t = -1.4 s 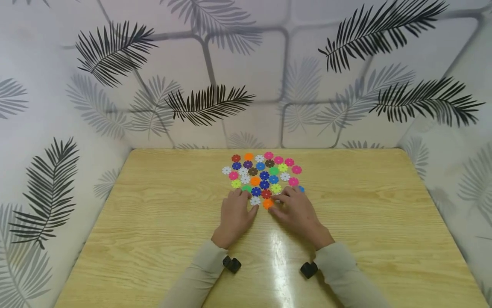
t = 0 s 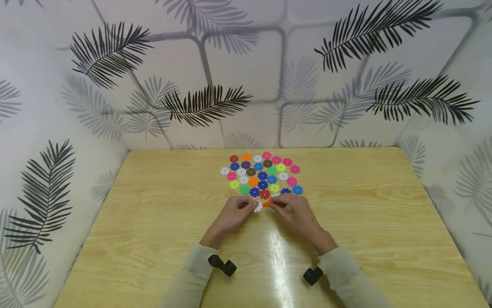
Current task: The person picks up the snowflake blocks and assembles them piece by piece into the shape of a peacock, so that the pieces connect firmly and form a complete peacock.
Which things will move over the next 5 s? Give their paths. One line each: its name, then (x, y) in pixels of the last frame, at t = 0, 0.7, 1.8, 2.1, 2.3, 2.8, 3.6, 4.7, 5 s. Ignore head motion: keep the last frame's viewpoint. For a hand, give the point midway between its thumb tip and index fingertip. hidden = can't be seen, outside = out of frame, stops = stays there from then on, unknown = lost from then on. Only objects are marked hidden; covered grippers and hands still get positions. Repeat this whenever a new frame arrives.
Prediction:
white snowflake block: (258, 207) (260, 209) (261, 202) (261, 201) (263, 201) (265, 205) (264, 206) (265, 202) (265, 200)
orange snowflake block: (267, 204) (268, 206) (260, 196) (262, 193) (264, 191) (265, 194) (266, 195) (263, 191) (261, 189)
white snowflake block: (276, 196) (276, 196) (277, 196) (274, 196) (272, 196) (271, 198) (270, 201) (267, 194) (267, 191)
light blue snowflake block: (298, 190) (298, 190) (298, 190) (298, 190) (298, 190) (298, 190) (298, 190) (291, 193) (273, 198)
right hand: (269, 199) (269, 203) (276, 195) (276, 190) (275, 189) (273, 191) (273, 197) (285, 193) (275, 196)

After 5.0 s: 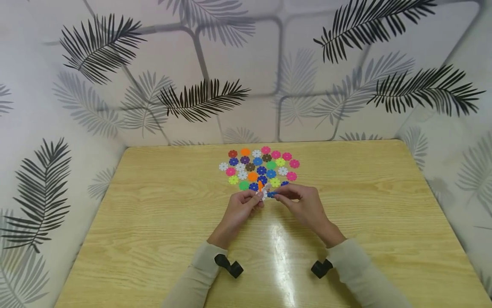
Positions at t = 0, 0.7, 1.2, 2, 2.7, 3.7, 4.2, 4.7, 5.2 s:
white snowflake block: (266, 187) (268, 191) (265, 187) (263, 185) (263, 185) (261, 185) (259, 184) stops
light blue snowflake block: (272, 194) (271, 196) (269, 190) (268, 188) (269, 187) (267, 186) (265, 183) (265, 184) (260, 182)
dark blue snowflake block: (285, 184) (285, 184) (286, 185) (285, 197) (272, 193) (271, 190) stops
pink snowflake block: (291, 176) (291, 176) (291, 176) (291, 176) (291, 176) (289, 177) (290, 196) (271, 193) (268, 195)
right hand: (274, 192) (273, 194) (285, 181) (283, 194) (274, 191) (286, 178) (283, 194) (274, 191) (271, 192)

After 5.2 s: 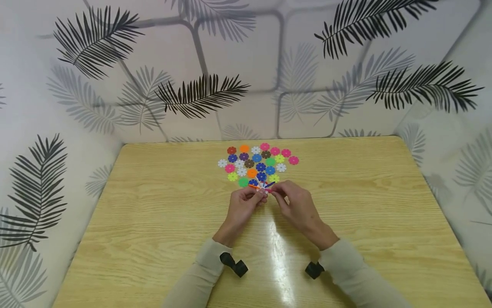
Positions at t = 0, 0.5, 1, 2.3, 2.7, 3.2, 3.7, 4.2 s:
white snowflake block: (262, 187) (254, 183) (255, 183) (257, 182) (258, 184) (255, 182) (257, 184) (248, 179)
orange snowflake block: (254, 187) (245, 184) (247, 183) (247, 183) (250, 177) (247, 178) (250, 179) (239, 176)
white snowflake block: (256, 180) (253, 179) (250, 177) hidden (255, 174) (252, 174) (253, 176) (245, 172)
dark blue snowflake block: (270, 184) (260, 178) (261, 178) (262, 177) (265, 179) (262, 177) (264, 181) (255, 173)
pink snowflake block: (268, 192) (262, 186) (263, 186) (264, 184) (265, 187) (262, 185) (265, 188) (256, 179)
yellow snowflake block: (274, 178) (274, 178) (277, 188) (272, 183) (274, 191) (271, 189) (274, 191) (265, 180)
white snowflake block: (281, 168) (281, 168) (281, 168) (281, 168) (280, 168) (274, 172) (271, 177) (262, 168)
left hand: (264, 189) (258, 186) (259, 186) (259, 184) (259, 184) (257, 184) (259, 185) (251, 179)
right hand: (271, 189) (274, 177) (275, 186) (275, 178) (279, 170) (276, 171) (274, 176) (271, 168)

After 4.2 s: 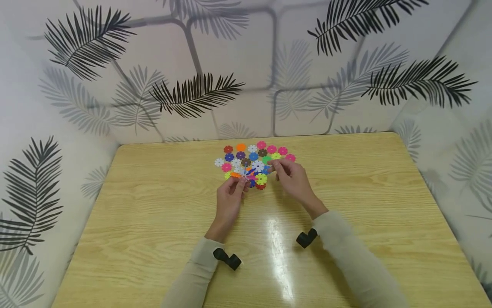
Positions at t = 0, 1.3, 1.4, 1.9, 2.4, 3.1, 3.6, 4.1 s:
white snowflake block: (244, 178) (254, 184) (254, 184) (255, 187) (253, 185) (259, 190) stops
orange snowflake block: (236, 175) (245, 177) (246, 176) (249, 178) (247, 177) (252, 182) stops
white snowflake block: (241, 171) (251, 175) (252, 174) (254, 177) (251, 175) (257, 179) (261, 180) (261, 180)
light blue snowflake block: hidden (259, 176) (259, 176) (261, 178) (258, 177) (264, 182) (265, 186) (265, 186)
dark blue snowflake block: (251, 172) (261, 181) (262, 182) (264, 184) (260, 181) (266, 187) stops
pink snowflake block: (252, 178) (260, 187) (260, 188) (262, 191) (259, 188) (264, 194) stops
yellow snowflake block: (261, 179) (268, 192) (268, 192) (270, 195) (266, 192) (270, 198) (267, 202) (267, 202)
white snowflake block: (258, 167) (270, 179) (271, 180) (274, 183) (269, 179) (275, 187) (275, 193) (276, 194)
red snowflake block: (261, 187) (275, 165) (273, 162) (265, 171) (262, 169) (270, 175) (273, 180) (274, 181)
pink snowflake block: (291, 157) hidden hidden hidden hidden (289, 166) (265, 166) (262, 169)
left hand: (248, 178) (253, 184) (254, 184) (256, 185) (254, 185) (257, 188) stops
right hand: (268, 166) (276, 164) (274, 162) (267, 168) (267, 163) (287, 166) (267, 163) (264, 167)

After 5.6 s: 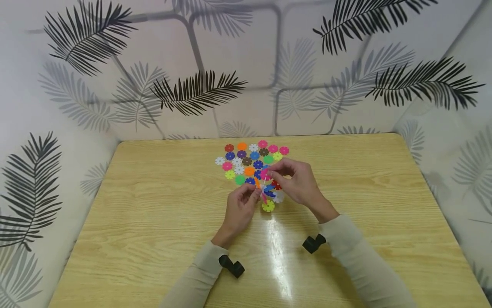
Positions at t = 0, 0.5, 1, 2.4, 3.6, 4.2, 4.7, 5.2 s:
white snowflake block: (262, 192) (262, 191) (263, 194) (261, 194) (262, 195) (257, 188) (251, 183) (249, 183)
orange snowflake block: (258, 183) (260, 183) (263, 184) (264, 187) (262, 187) (248, 182) (240, 183) (239, 182)
white snowflake block: (264, 182) (265, 183) (269, 186) (268, 189) (268, 191) (255, 177) (245, 176) (242, 176)
light blue snowflake block: (269, 188) (270, 189) (272, 193) (269, 197) (269, 198) (262, 179) (251, 176) (248, 174)
dark blue snowflake block: (270, 194) (269, 195) (270, 199) (267, 203) (265, 204) (265, 184) (257, 178) (255, 174)
pink snowflake block: (264, 199) (262, 198) (263, 201) (259, 203) hidden (263, 192) (258, 184) (256, 182)
yellow snowflake block: (268, 206) (263, 205) (263, 208) (258, 210) (258, 212) (271, 196) (265, 186) (264, 182)
white snowflake block: (278, 197) (275, 197) (275, 203) (271, 208) (269, 211) (273, 182) (262, 173) (260, 169)
red snowflake block: (277, 185) (279, 186) (281, 192) (279, 198) (279, 202) (267, 171) (252, 166) (247, 163)
pink snowflake block: (266, 175) (271, 175) (275, 180) (277, 185) (276, 189) (254, 169) (240, 169) (236, 169)
pink snowflake block: (284, 151) (284, 151) (285, 156) (265, 175) (265, 179) (243, 175) (232, 180) (229, 181)
left hand: (261, 188) (259, 188) (261, 189) (260, 188) (261, 188) (256, 185) (249, 183) (247, 181)
right hand: (268, 171) (286, 156) (284, 156) (266, 172) (263, 175) (272, 162) (265, 176) (266, 180)

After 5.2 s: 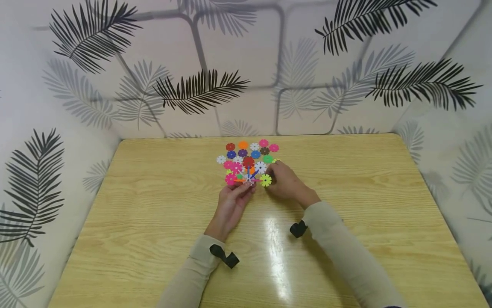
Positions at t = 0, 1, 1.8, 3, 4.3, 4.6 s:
right hand: (267, 178) (279, 175) (278, 173) (279, 170) (277, 177) (275, 174)

